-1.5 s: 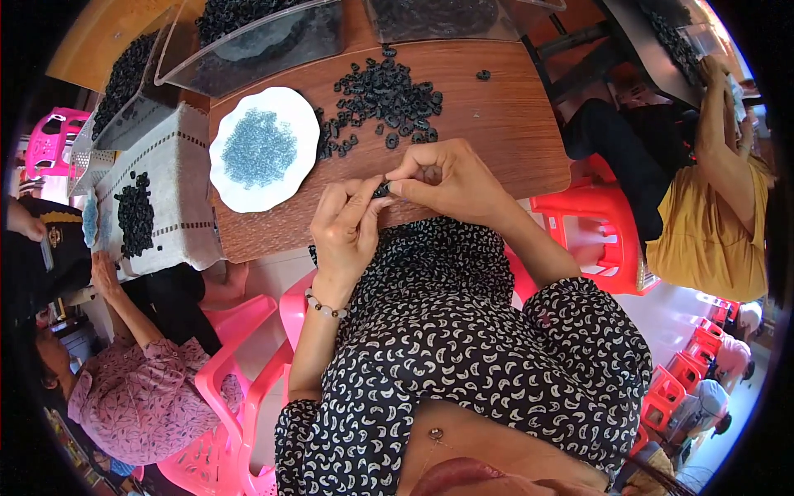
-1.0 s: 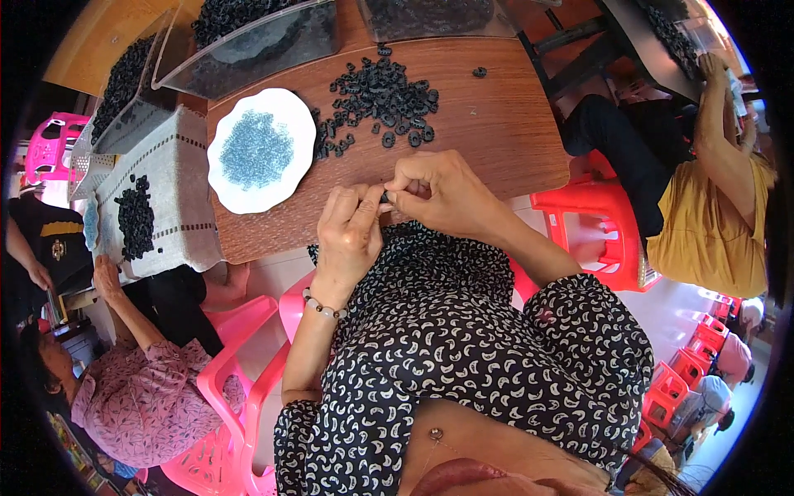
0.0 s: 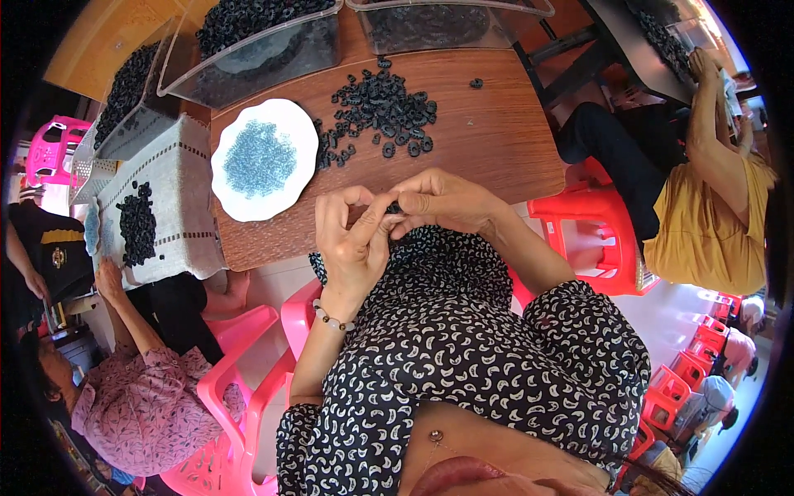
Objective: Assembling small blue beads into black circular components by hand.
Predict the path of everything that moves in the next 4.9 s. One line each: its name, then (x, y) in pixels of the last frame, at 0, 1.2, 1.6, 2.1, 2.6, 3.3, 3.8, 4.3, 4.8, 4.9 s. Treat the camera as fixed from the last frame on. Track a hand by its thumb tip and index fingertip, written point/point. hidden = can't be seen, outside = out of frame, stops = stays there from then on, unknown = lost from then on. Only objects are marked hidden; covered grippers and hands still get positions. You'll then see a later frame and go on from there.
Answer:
black circular component: hidden hidden hidden hidden (344, 185) (314, 189) (313, 189) (343, 196) (361, 192) (363, 193)
left hand: (389, 214)/(390, 191) (366, 183)/(363, 182) (371, 187)/(367, 185) (361, 183)/(359, 175) (338, 191)/(345, 177) (310, 194)/(314, 176) (307, 195)/(313, 175) (341, 199)/(347, 181) (354, 196)/(362, 179) (357, 198)/(365, 182)
right hand: (403, 199)/(375, 214) outside (397, 78)/(397, 73) (379, 125)/(381, 105) (354, 197)/(338, 180) (299, 129)/(292, 126) (316, 173)/(311, 161) (362, 209)/(350, 198) (415, 146)/(411, 136) (402, 153)/(398, 141)

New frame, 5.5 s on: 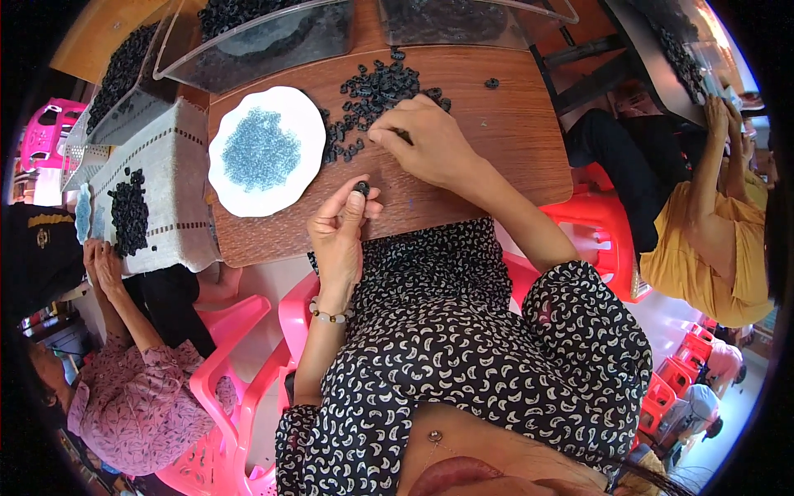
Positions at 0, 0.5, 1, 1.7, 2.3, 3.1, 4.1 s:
black circular component: (361, 188) (370, 184) (375, 188) (381, 190) (379, 191) (379, 198) (384, 201)
left hand: (358, 195)/(363, 177) (368, 191)/(371, 172) (373, 192)/(377, 176) (379, 195)/(384, 179) (376, 194)/(383, 179) (377, 202)/(380, 185) (387, 204)/(385, 187)
right hand: (380, 136)/(381, 128) (382, 174)/(387, 172) (392, 183)/(387, 174) (397, 185)/(400, 183) (397, 187)/(403, 186) (394, 192)/(397, 190) (397, 198)/(402, 195)

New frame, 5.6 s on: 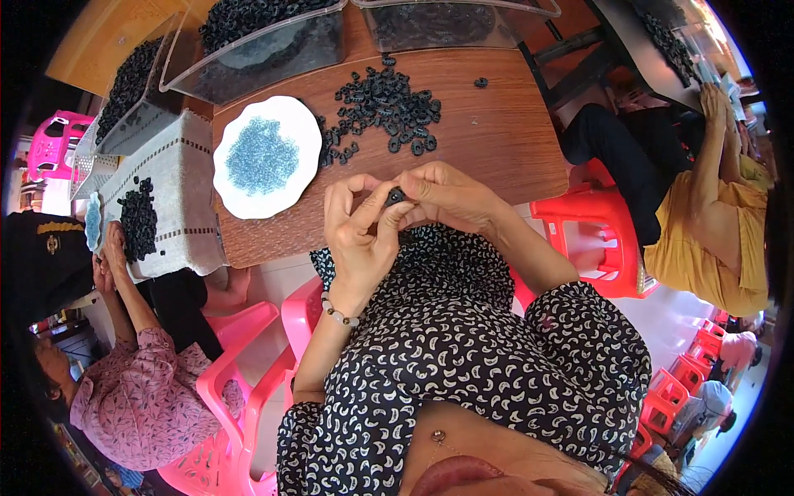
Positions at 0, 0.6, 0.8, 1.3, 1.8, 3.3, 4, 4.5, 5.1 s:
black circular component: hidden hidden hidden hidden hidden (319, 188) (341, 189) (368, 205) (380, 200)
left hand: (404, 204)/(394, 183) (397, 193)/(381, 171) (376, 187)/(373, 180) (386, 189)/(383, 186) (389, 190)/(384, 186) (328, 192)/(316, 174) (346, 199)/(338, 173) (368, 205)/(365, 184) (386, 207)/(383, 189)
right hand: (409, 174)/(380, 203) (383, 172)/(389, 173) (387, 78)/(400, 77) (393, 55)/(395, 51) (377, 109)/(374, 96) (304, 135)/(301, 128) (350, 182)/(338, 169) (379, 209)/(365, 195) (410, 136)/(405, 129)

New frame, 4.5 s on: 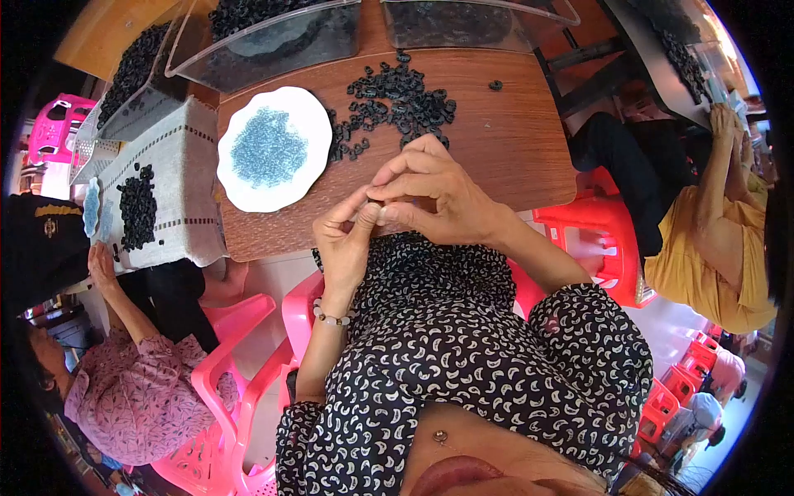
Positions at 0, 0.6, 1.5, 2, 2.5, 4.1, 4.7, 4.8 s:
black circular component: (375, 202) (387, 198) (390, 195) (394, 189) (395, 192) (402, 202) (399, 194) (400, 193)
left hand: (375, 202)/(372, 181) (393, 205)/(390, 186) (395, 202)/(393, 185) (404, 199)/(395, 174) (400, 199)/(395, 178) (400, 209)/(403, 191) (403, 200)/(401, 181) (403, 199)/(401, 180)
right hand: (388, 208)/(374, 193) (421, 135)/(416, 127) (397, 123)/(395, 120) (409, 174)/(403, 169) (414, 184)/(413, 181) (416, 199)/(421, 200) (417, 181)/(407, 171) (418, 179)/(405, 172)

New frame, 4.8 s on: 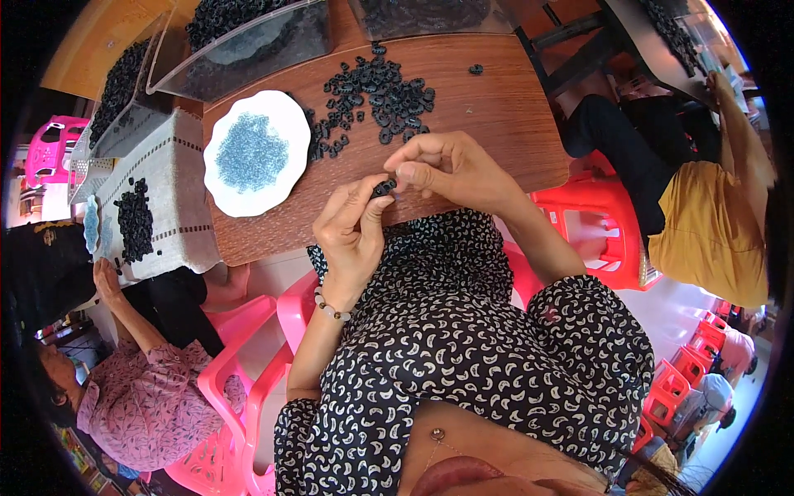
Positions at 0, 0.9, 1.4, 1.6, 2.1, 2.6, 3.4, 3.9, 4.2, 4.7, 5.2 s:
black circular component: hidden hidden hidden hidden hidden hidden (347, 187) (344, 185) (341, 183) (331, 182) (291, 165)
left hand: (387, 193)/(384, 173) (400, 207)/(389, 179) (394, 195)/(373, 167) (370, 181)/(367, 175) (373, 179)/(368, 182) (372, 180)/(368, 180) (354, 197)/(349, 169) (352, 190)/(349, 173) (349, 189)/(344, 170) (332, 185)/(332, 169) (251, 142)/(255, 130)
right hand: (400, 172)/(387, 165) (408, 167)/(378, 197) (386, 162)/(391, 165) (383, 88)/(390, 90) (365, 28)/(362, 20) (365, 92)/(362, 78) (351, 184)/(341, 176) (298, 139)/(292, 130) (293, 133)/(288, 125) (289, 130)/(286, 120) (264, 123)/(267, 127)

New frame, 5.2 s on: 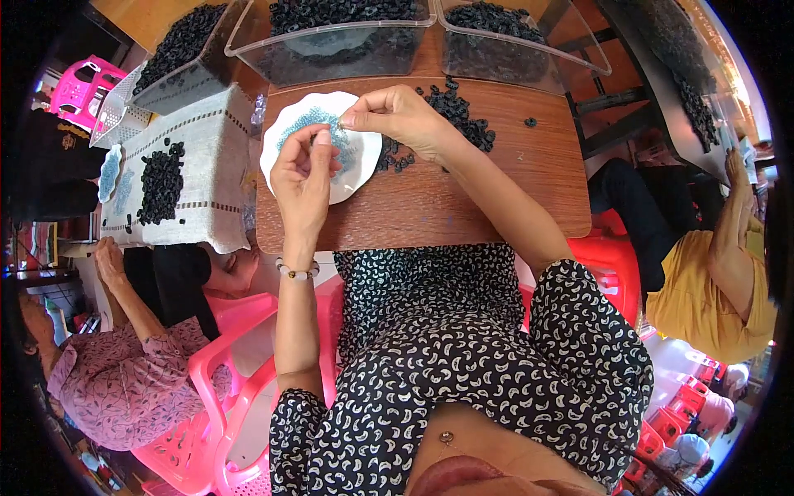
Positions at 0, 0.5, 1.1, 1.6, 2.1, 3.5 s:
black circular component: (352, 169) (318, 145) (317, 151) (316, 155) (326, 147) hidden
left hand: (324, 137)/(327, 127) (332, 138)/(331, 132) (328, 145)/(322, 138) (329, 149)/(322, 146) (341, 152)/(324, 134) (404, 187)/(403, 176)
right hand: (343, 123)/(341, 127) (335, 131)/(334, 128) (353, 129)/(356, 124) (360, 132)/(361, 125) (366, 136)/(368, 129) (414, 211)/(411, 175)

